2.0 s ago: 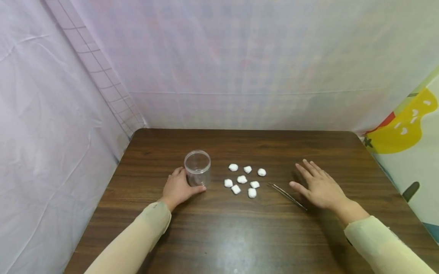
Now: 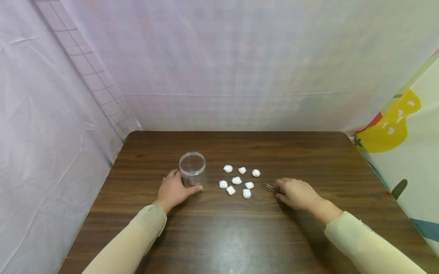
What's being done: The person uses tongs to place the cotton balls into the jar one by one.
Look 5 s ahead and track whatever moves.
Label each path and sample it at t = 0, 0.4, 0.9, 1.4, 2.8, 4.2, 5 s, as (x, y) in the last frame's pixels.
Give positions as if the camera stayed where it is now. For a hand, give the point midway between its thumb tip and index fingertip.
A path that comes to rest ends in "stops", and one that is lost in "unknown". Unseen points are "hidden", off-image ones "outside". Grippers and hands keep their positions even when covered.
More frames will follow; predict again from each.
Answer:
metal tweezers: (276, 190) (278, 188) (274, 185) (267, 181) (265, 178) (213, 158) (230, 156)
white cotton ball: (249, 185) (249, 185) (249, 185) (249, 185) (252, 182) (198, 163) (200, 183)
right hand: (281, 191) (282, 190) (279, 185) (272, 182) (272, 179) (221, 158) (238, 156)

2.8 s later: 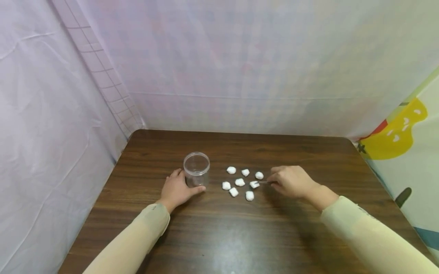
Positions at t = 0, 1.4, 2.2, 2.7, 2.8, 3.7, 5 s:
metal tweezers: (269, 181) (218, 159) (234, 157) (276, 171) (275, 174) stops
white cotton ball: (254, 184) (202, 163) (203, 184) stops
right hand: (275, 182) (225, 160) (242, 158) (278, 172) (281, 175) stops

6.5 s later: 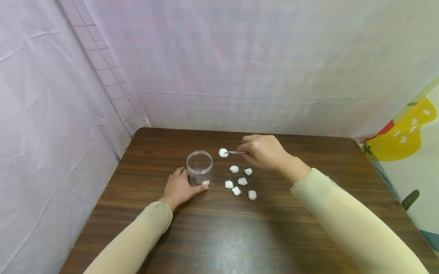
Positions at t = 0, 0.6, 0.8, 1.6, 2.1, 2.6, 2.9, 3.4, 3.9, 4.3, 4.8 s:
metal tweezers: (240, 152) (222, 157) (221, 159) (241, 154) (266, 166) (263, 168) (263, 169) (263, 171) (262, 171) (263, 170) (265, 167)
white cotton ball: (224, 153) (205, 159) (205, 161) (208, 176) stops
right hand: (247, 153) (229, 158) (229, 159) (246, 154) (271, 167) (269, 169) (268, 170) (268, 172) (268, 172) (269, 171) (270, 167)

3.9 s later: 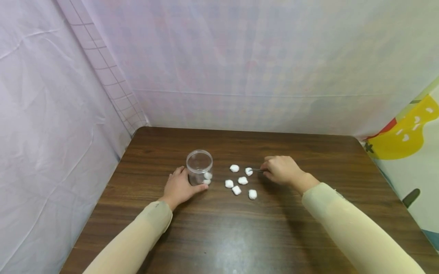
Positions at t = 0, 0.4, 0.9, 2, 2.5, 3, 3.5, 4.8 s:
metal tweezers: (263, 170) (263, 170) (265, 166) (237, 148) (221, 154) (221, 157) (221, 158) (256, 161)
white cotton ball: (249, 171) (250, 171) (250, 167) (220, 150) (205, 157) (205, 160) (205, 163) (194, 180)
right hand: (268, 171) (269, 170) (271, 167) (242, 149) (228, 154) (228, 158) (228, 158) (261, 161)

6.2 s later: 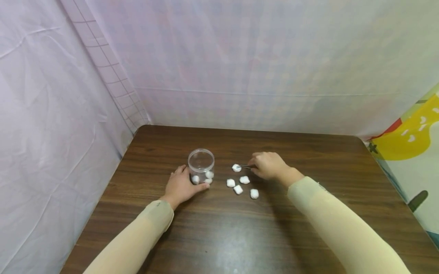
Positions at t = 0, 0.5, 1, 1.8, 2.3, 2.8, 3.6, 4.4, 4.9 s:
metal tweezers: (250, 167) (250, 167) (252, 164) (253, 161) (247, 153) (233, 148) (220, 156) (228, 153) (253, 161)
white cotton ball: (237, 167) (237, 167) (239, 165) (238, 161) (232, 154) (215, 151) (205, 160) (197, 175) (197, 175)
right hand: (256, 167) (256, 167) (259, 164) (260, 160) (253, 154) (239, 149) (228, 157) (234, 154) (259, 162)

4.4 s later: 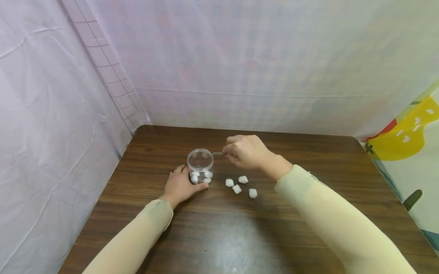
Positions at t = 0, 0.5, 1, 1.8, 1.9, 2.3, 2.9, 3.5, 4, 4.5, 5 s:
metal tweezers: (226, 153) (251, 160) (260, 175) (258, 177) (258, 177) (258, 178) (257, 178) (256, 178) (257, 176) (259, 172) (249, 155)
white cotton ball: (243, 180) (243, 180) (243, 180) (243, 180) (243, 180) (243, 179) (243, 180) (242, 179) (242, 178) (244, 173) (233, 156)
right hand: (232, 154) (257, 162) (266, 175) (265, 177) (265, 177) (264, 178) (263, 178) (263, 178) (263, 177) (265, 171) (255, 156)

